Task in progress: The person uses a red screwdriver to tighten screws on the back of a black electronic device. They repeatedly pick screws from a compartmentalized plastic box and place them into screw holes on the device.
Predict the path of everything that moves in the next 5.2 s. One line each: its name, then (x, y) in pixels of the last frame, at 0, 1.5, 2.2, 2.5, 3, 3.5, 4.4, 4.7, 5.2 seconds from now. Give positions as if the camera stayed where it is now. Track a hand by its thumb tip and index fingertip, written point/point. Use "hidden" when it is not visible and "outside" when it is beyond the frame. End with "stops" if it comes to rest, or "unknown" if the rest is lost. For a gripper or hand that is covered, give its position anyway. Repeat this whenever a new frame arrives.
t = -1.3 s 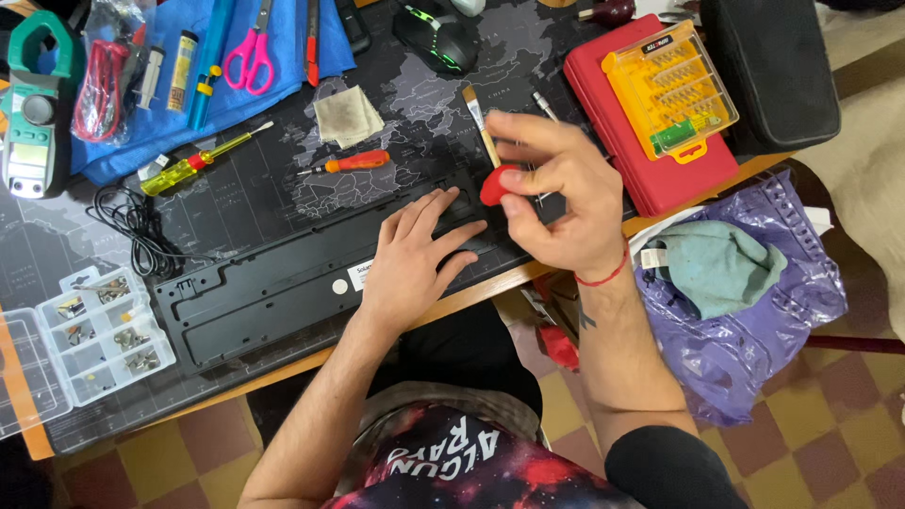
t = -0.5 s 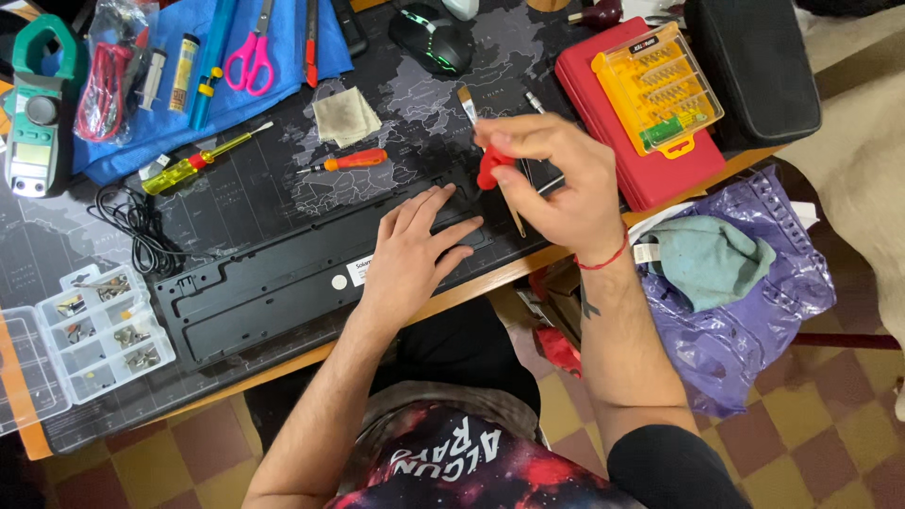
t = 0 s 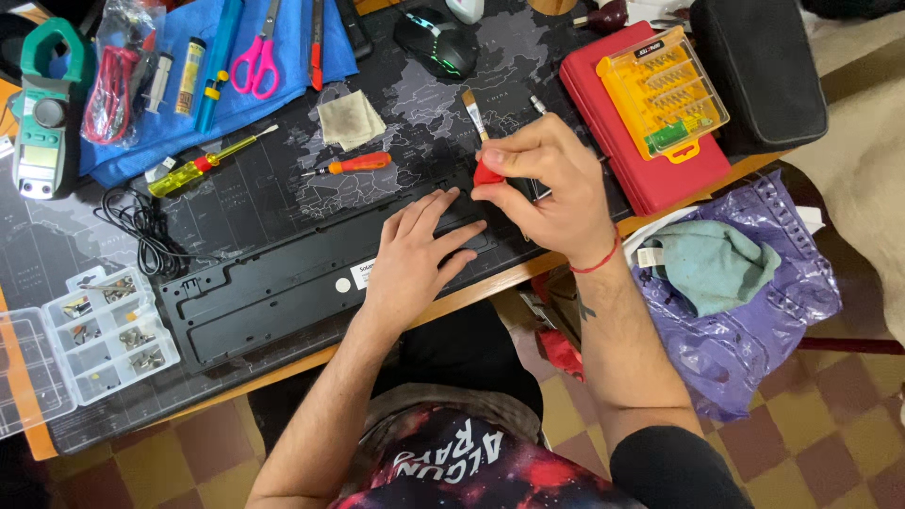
red-handled screwdriver: (486, 173) (498, 173) (502, 168) (498, 177) (504, 165) (498, 170) (501, 173) (502, 172) (489, 178)
right hand: (475, 187)/(485, 161) (477, 187)/(512, 158) (486, 182)/(519, 160) (493, 179)/(510, 172) (487, 174)/(520, 154) (490, 168)/(502, 161) (488, 185)/(512, 163) (486, 185)/(510, 163) (477, 186)/(489, 164)

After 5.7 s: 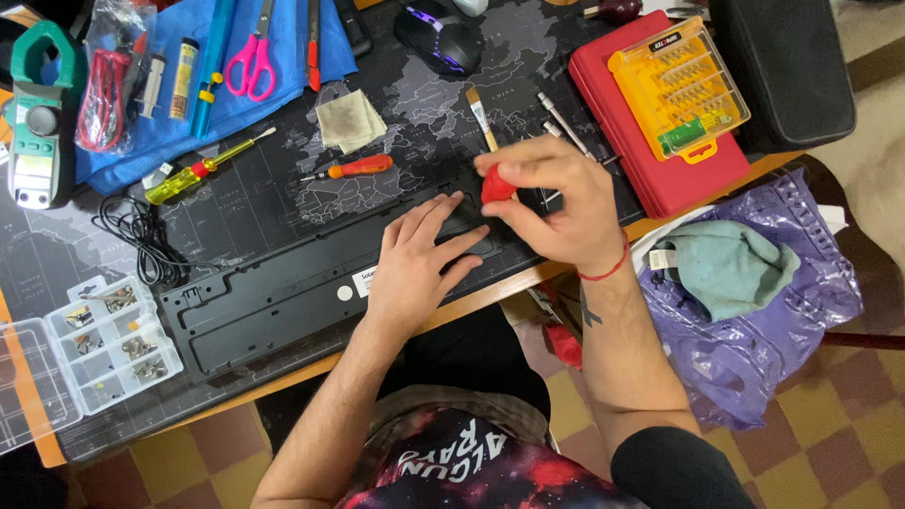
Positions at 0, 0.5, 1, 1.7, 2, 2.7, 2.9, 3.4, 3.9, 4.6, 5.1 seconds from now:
red-handled screwdriver: (495, 188) (553, 162) (553, 163) (460, 191) (424, 208) (407, 217) (398, 220) (393, 215) (392, 205) outside (26, 347)
left hand: (479, 260)/(486, 230) (479, 259)/(485, 230) (483, 257)/(481, 211) (280, 298)/(287, 278) (337, 328)/(336, 319) (330, 321)/(323, 313) (328, 322)/(323, 315) (317, 318)/(310, 301) (303, 327)/(296, 307) (63, 433)/(59, 426) (120, 414)/(108, 406)
right hand: (480, 201)/(498, 174) (540, 165)/(589, 135) (549, 176)/(597, 129) (522, 161)/(516, 143) (481, 177)/(477, 155) (460, 187)/(453, 160) (446, 184)/(438, 158) (410, 190)/(426, 146) (411, 188)/(410, 167) outside (16, 357)/(21, 310)

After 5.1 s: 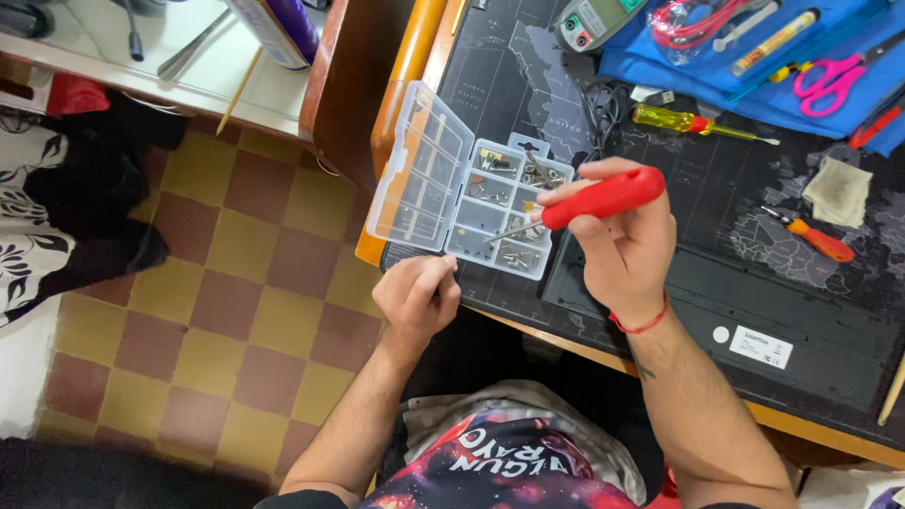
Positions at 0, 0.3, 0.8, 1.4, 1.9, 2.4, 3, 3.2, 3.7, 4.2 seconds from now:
red-handled screwdriver: (573, 209) (558, 214) (607, 195) (804, 275) (842, 301) (844, 305) (846, 314) (858, 320) (872, 327) outside
small screw: hidden hidden (492, 241) (630, 293) (669, 319) (674, 317) (667, 304) (677, 306) (695, 300) (770, 358)
left hand: (447, 267)/(455, 258) (445, 271)/(455, 262) (449, 265)/(459, 255) (622, 304)/(633, 285) (654, 312)/(667, 310) (661, 311)/(677, 306) (654, 302)/(655, 281) (656, 304)/(659, 287) (682, 297)/(687, 281) (706, 329)/(726, 302)
right hand: (579, 218)/(590, 171) (555, 225)/(569, 179) (630, 193)/(639, 152) (891, 288)/(861, 235) outside/(903, 262) outside/(903, 271) outside outside (872, 334)/outside outside

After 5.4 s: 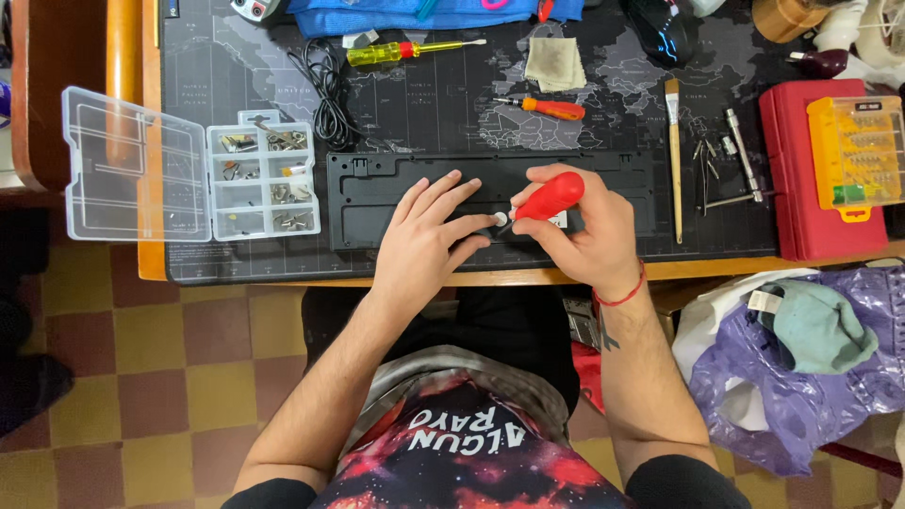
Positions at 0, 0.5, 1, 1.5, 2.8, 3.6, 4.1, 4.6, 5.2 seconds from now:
red-handled screwdriver: (543, 202) (524, 210) (525, 205) (514, 202) (518, 215) (530, 215) (535, 229) (531, 226) (529, 222)
right hand: (513, 216)/(533, 173) (512, 222)/(531, 175) (525, 214)/(517, 179) (500, 211)/(501, 172) (491, 233)/(509, 200) (506, 238)/(533, 201) (529, 238)/(536, 218) (509, 243)/(534, 224) (514, 235)/(526, 210)

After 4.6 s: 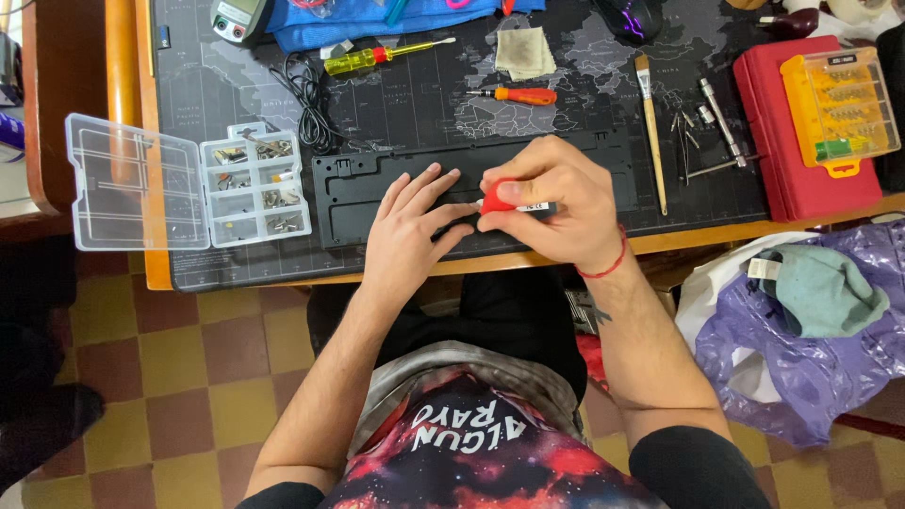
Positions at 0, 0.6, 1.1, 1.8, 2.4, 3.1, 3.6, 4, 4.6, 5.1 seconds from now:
red-handled screwdriver: (496, 198) (492, 194) (495, 197) (490, 200) (496, 197) (492, 202) (498, 189) (560, 131) (533, 124) (556, 147)
left hand: (473, 226)/(475, 206) (473, 226)/(474, 207) (473, 225)/(475, 205) (473, 226)/(475, 205) (474, 226)/(476, 205) (473, 228)/(474, 207) (473, 227)/(475, 204) (469, 227)/(474, 217) (457, 231)/(470, 228) (465, 225)/(453, 217)
right hand: (478, 217)/(498, 195) (481, 209)/(487, 182) (485, 215)/(491, 187) (475, 220)/(491, 190) (481, 215)/(496, 184) (478, 226)/(488, 191) (483, 205)/(503, 170) (560, 146)/(624, 62) (546, 118)/(581, 84) (562, 148)/(609, 85)

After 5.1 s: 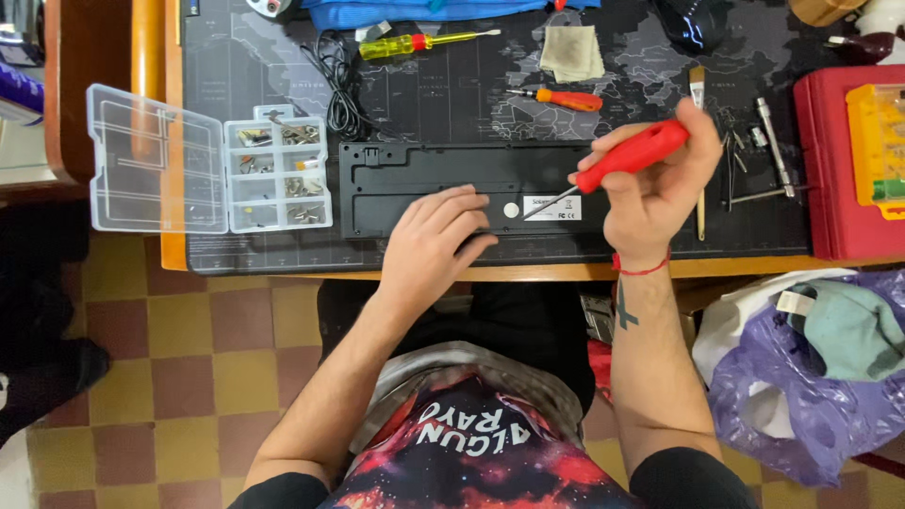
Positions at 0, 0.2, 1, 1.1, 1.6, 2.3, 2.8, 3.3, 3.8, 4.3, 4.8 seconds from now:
red-handled screwdriver: (608, 168) (589, 178) (537, 194) (534, 189) (547, 215) (543, 224) (542, 225) (549, 225) (563, 208) (586, 146) (588, 136)
left hand: (495, 235)/(483, 226) (494, 228)/(489, 208) (493, 231)/(493, 208) (494, 230)/(493, 207) (494, 231)/(492, 209) (496, 231)/(491, 211) (496, 232)/(492, 213) (497, 231)/(493, 212) (496, 233)/(494, 218) (488, 236)/(505, 235) (459, 233)/(472, 232)
right hand: (615, 171)/(678, 109) (587, 194)/(647, 120) (520, 204)/(541, 157) (514, 200)/(541, 152) (538, 222)/(561, 192) (533, 232)/(552, 216) (521, 238)/(548, 223) (522, 242)/(560, 221) (537, 215)/(580, 173) (648, 133)/(652, 95) (675, 113)/(634, 117)

